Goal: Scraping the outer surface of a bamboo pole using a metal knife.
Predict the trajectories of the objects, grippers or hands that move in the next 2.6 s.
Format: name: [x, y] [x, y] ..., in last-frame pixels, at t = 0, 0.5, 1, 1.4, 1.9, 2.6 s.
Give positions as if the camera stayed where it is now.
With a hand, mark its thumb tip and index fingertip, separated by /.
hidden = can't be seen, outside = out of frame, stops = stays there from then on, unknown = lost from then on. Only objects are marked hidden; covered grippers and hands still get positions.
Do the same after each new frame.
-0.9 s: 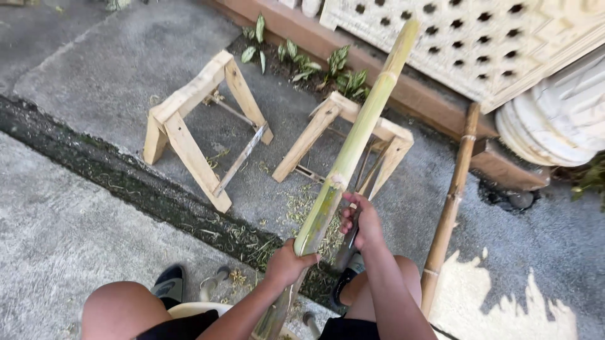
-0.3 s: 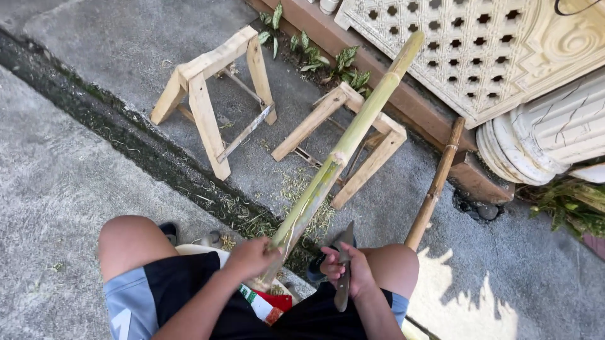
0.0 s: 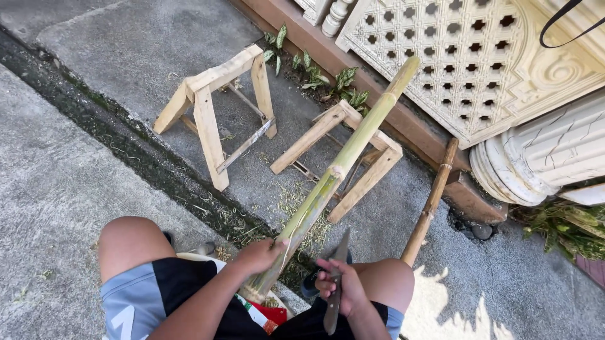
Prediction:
metal knife with wooden handle: [337, 276] [327, 278] [324, 276] [333, 265] [329, 260] [326, 256]
left hand: [286, 245]/[273, 248] [292, 264]/[274, 241] [292, 262]/[279, 243] [311, 258]/[293, 222] [300, 249]/[296, 236] [300, 253]/[292, 229]
right hand: [336, 260]/[323, 262] [327, 263]/[309, 264] [327, 262]/[306, 266] [339, 252]/[319, 250] [339, 248]/[322, 244] [338, 243]/[321, 239]

